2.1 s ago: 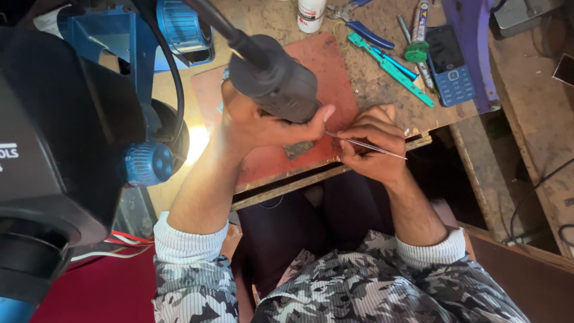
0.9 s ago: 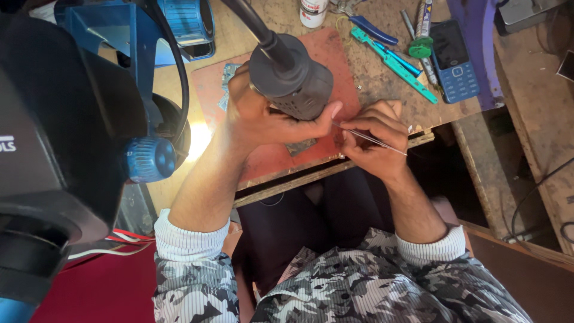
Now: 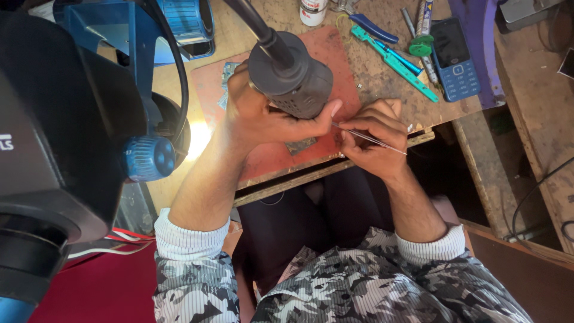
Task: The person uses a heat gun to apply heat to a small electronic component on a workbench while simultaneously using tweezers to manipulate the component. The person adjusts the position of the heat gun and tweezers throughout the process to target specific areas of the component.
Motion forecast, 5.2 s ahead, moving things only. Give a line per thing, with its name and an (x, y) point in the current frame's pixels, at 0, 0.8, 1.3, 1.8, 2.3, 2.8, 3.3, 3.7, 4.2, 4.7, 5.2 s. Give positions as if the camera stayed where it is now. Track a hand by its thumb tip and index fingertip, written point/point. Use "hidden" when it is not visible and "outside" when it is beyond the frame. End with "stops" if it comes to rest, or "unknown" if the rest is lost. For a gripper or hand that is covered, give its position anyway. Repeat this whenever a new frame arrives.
black heat gun: (291, 77) (292, 77) (294, 76) (295, 76) (296, 77) (297, 77) (297, 77) (298, 78) (302, 81) (306, 83) (312, 83)

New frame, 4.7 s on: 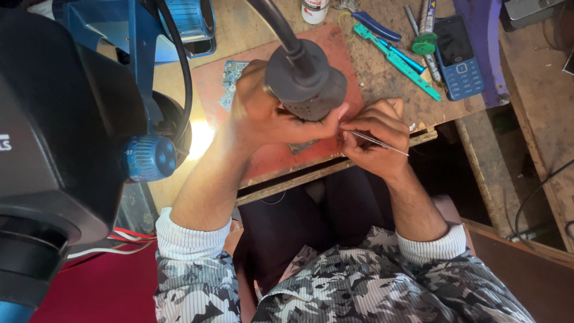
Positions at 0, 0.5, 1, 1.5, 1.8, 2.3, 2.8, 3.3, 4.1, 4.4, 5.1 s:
black heat gun: (306, 81) (312, 81) (299, 72) (283, 67) (285, 67) (286, 67) (299, 70) (315, 74) stops
left hand: (342, 111)/(314, 81) (341, 107)/(319, 73) (339, 99)/(310, 66) (334, 89)/(294, 56) (334, 90)/(296, 56) (334, 90)/(298, 58) (336, 98)/(307, 66) (341, 107)/(319, 67) (345, 107)/(321, 65) stops

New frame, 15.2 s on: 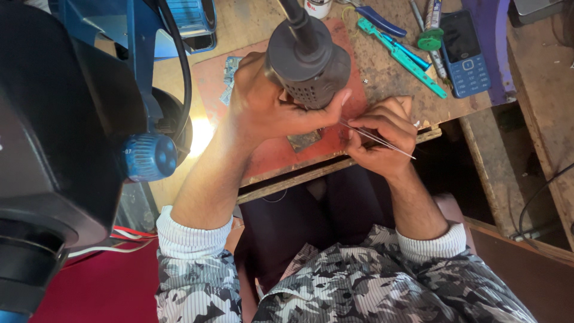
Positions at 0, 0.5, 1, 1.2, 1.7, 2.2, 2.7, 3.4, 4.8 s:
black heat gun: (308, 65) (307, 65) (307, 65) (307, 65) (308, 64) (305, 63) (270, 83) (258, 85) (259, 84)
metal tweezers: (378, 140) (376, 141) (376, 141) (375, 140) (376, 141) (375, 141) (373, 139) (413, 118) (404, 111)
left hand: (342, 97)/(316, 55) (342, 98)/(314, 57) (341, 98)/(315, 57) (341, 98)/(315, 59) (342, 98)/(313, 62) (341, 97)/(312, 60) (338, 78)/(302, 51) (329, 74)/(286, 42) (332, 74)/(290, 45)
right hand: (353, 129)/(355, 122) (350, 130)/(352, 123) (350, 130)/(352, 122) (350, 130)/(352, 122) (351, 130)/(352, 121) (348, 129)/(352, 122) (349, 129)/(352, 123) (387, 111)/(394, 102) (379, 107)/(386, 99)

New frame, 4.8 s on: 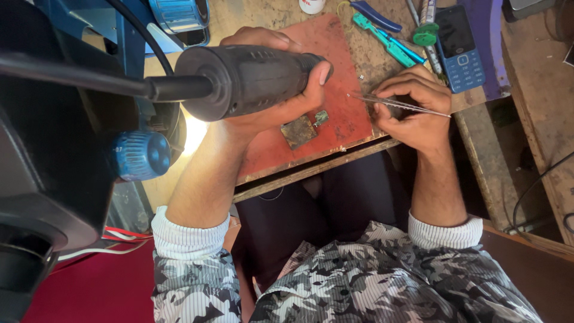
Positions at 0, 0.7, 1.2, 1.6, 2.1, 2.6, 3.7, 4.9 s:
black heat gun: (251, 81) (248, 81) (254, 81) (259, 80) (260, 78) (259, 76) (275, 84) (294, 75)
metal tweezers: (400, 105) (402, 107) (422, 83) (411, 79) (407, 78) (407, 79) (381, 107) (378, 105)
left hand: (325, 69)/(281, 40) (324, 67)/(278, 37) (328, 73)/(286, 38) (333, 80)/(296, 44) (334, 75)/(298, 47) (334, 74)/(298, 45) (336, 99)/(304, 72) (336, 102)/(307, 73)
right hand: (375, 102)/(382, 94) (376, 106)/(383, 95) (396, 96)/(395, 86) (387, 98)/(386, 85) (386, 96)/(382, 83) (385, 98)/(382, 84) (353, 115)/(354, 103) (352, 116)/(351, 103)

